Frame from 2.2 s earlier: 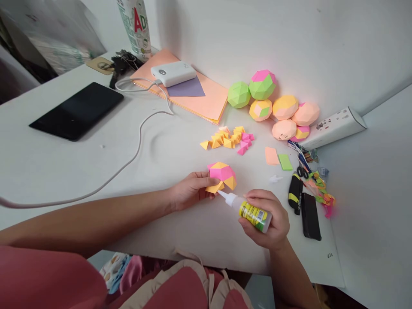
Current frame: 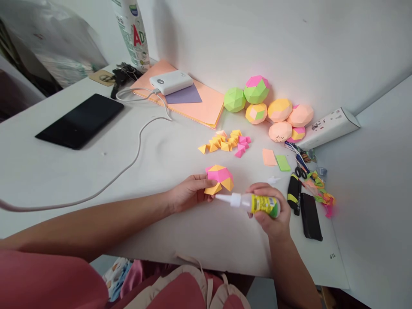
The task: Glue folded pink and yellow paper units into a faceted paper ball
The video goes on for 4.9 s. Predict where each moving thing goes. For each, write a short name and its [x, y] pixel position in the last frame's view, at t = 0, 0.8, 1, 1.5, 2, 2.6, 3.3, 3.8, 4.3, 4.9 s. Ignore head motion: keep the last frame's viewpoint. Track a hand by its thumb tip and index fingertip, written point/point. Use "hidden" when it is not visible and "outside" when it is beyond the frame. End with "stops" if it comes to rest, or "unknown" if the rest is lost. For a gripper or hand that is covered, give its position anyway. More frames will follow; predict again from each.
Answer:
unfinished pink and yellow paper ball: [219, 179] [217, 182] [217, 183] [216, 171] [220, 177] [222, 184] [223, 188] stops
glue bottle with yellow label: [255, 203] [252, 180] [251, 175] stops
folded yellow paper unit: [203, 149] [203, 149] [204, 148] [250, 184] [227, 194] [224, 201] stops
left hand: [219, 182]/[219, 187] [212, 186]/[219, 186] [213, 186]/[221, 187] [214, 176]/[220, 177] [218, 182]/[226, 183] [221, 187]/[223, 192] [222, 189]/[227, 194] [222, 191]/[227, 196] [224, 195]/[229, 197] [224, 200]/[229, 205]
right hand: [255, 210]/[257, 194] [216, 151]/[226, 161] [203, 148]/[212, 151] [244, 189]/[246, 194] [227, 202]/[226, 202] [228, 200]/[229, 204] [226, 200]/[225, 203] [225, 200]/[223, 198] [226, 198]/[223, 196] [231, 194]/[225, 198]

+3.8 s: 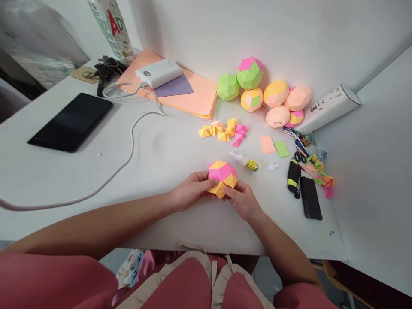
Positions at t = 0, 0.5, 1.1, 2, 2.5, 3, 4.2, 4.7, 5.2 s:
unfinished pink and yellow paper ball: [222, 178] [223, 177] [223, 177] [219, 177] [217, 179] [218, 180] [217, 182] [215, 183] [214, 175]
glue bottle with yellow label: [248, 162] [248, 162] [248, 162] [249, 163] [262, 188] [257, 190] [257, 170] [249, 164] [249, 164]
left hand: [221, 180]/[226, 185] [223, 184]/[228, 186] [223, 189]/[228, 193] [224, 188]/[222, 192] [224, 189]/[224, 192] [223, 192]/[222, 196] [221, 193]/[221, 194] [219, 192]/[223, 191] [221, 190]/[225, 186]
right hand: [224, 188]/[222, 187] [225, 187]/[223, 185] [230, 183]/[225, 187] [250, 168]/[251, 158] [266, 192]/[266, 181] [259, 194]/[259, 183] [257, 171]/[265, 174] [231, 192]/[226, 186] [229, 193]/[228, 193]

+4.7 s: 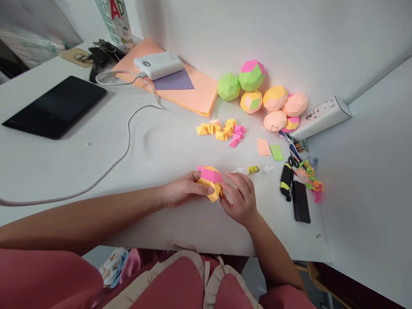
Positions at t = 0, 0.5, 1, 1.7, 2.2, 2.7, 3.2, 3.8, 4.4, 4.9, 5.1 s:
unfinished pink and yellow paper ball: [210, 182] [211, 174] [216, 175] [218, 176] [217, 177] [216, 175] [216, 174] [216, 174] [221, 175] [222, 206] [217, 212]
left hand: [214, 191]/[218, 190] [216, 189]/[220, 186] [217, 181]/[223, 182] [217, 183]/[221, 183] [218, 183]/[223, 183] [219, 185]/[223, 183] [220, 188]/[222, 186] [220, 186]/[222, 186] [218, 182]/[214, 197] [215, 191]/[228, 172] [217, 199]/[229, 188]
right hand: [226, 192]/[221, 186] [224, 193]/[223, 193] [224, 187]/[221, 187] [221, 188]/[223, 194] [223, 187]/[223, 191] [223, 185]/[222, 189] [222, 187]/[220, 189] [221, 189]/[219, 190] [230, 185]/[230, 184] [230, 207]/[227, 203] [226, 206]/[223, 205]

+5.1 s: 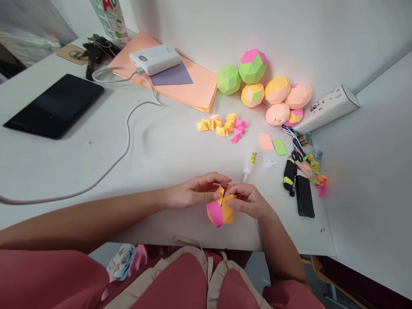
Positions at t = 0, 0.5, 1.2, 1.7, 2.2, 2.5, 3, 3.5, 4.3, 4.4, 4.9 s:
left hand: [219, 195]/[231, 184] [219, 197]/[218, 197] [220, 202]/[218, 203] [219, 200]/[217, 201] [218, 202]/[219, 201] [221, 201]/[222, 195] [222, 197]/[220, 192] [222, 193]/[220, 189] [222, 195]/[221, 189] [221, 195]/[221, 188] [217, 180]/[220, 179]
right hand: [229, 202]/[225, 201] [230, 196]/[232, 201] [228, 204]/[231, 208] [229, 204]/[232, 208] [227, 206]/[229, 210] [222, 205]/[225, 200] [227, 189]/[226, 188] [226, 195]/[227, 182] [223, 196]/[224, 185] [223, 196]/[225, 185] [227, 191]/[230, 182]

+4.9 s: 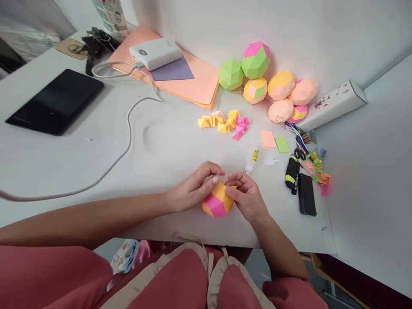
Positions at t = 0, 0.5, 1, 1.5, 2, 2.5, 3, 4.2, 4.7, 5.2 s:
unfinished pink and yellow paper ball: [218, 200] [230, 169] [237, 164] [223, 169] [222, 171] [223, 168] [227, 173] [224, 178] [220, 186] [217, 196]
left hand: [219, 177]/[221, 176] [221, 185]/[225, 156] [213, 167]/[213, 159] [224, 182]/[228, 176] [224, 184]/[227, 180] [222, 187]/[227, 181] [219, 189]/[228, 172] [217, 162]/[225, 161] [222, 184]/[225, 176] [220, 196]/[215, 194]
right hand: [228, 188]/[231, 179] [246, 169]/[246, 167] [245, 172]/[249, 173] [232, 178]/[239, 178] [227, 181]/[238, 183] [232, 183]/[239, 184] [235, 191]/[241, 195] [228, 194]/[230, 196] [231, 191]/[229, 195] [223, 197]/[228, 199]

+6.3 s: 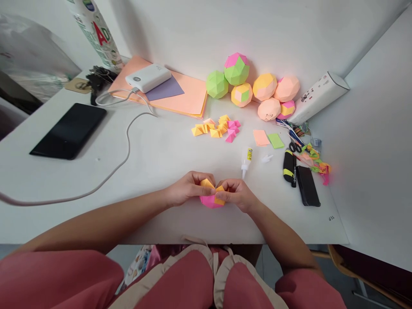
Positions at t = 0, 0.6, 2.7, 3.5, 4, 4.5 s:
unfinished pink and yellow paper ball: [212, 195] [213, 200] [200, 161] [203, 186] stops
glue bottle with yellow label: [247, 158] [247, 158] [247, 158] [247, 161] [246, 140] [228, 140]
left hand: [216, 191]/[209, 195] [218, 184]/[207, 194] [188, 144]/[201, 152] [203, 176]/[200, 176] stops

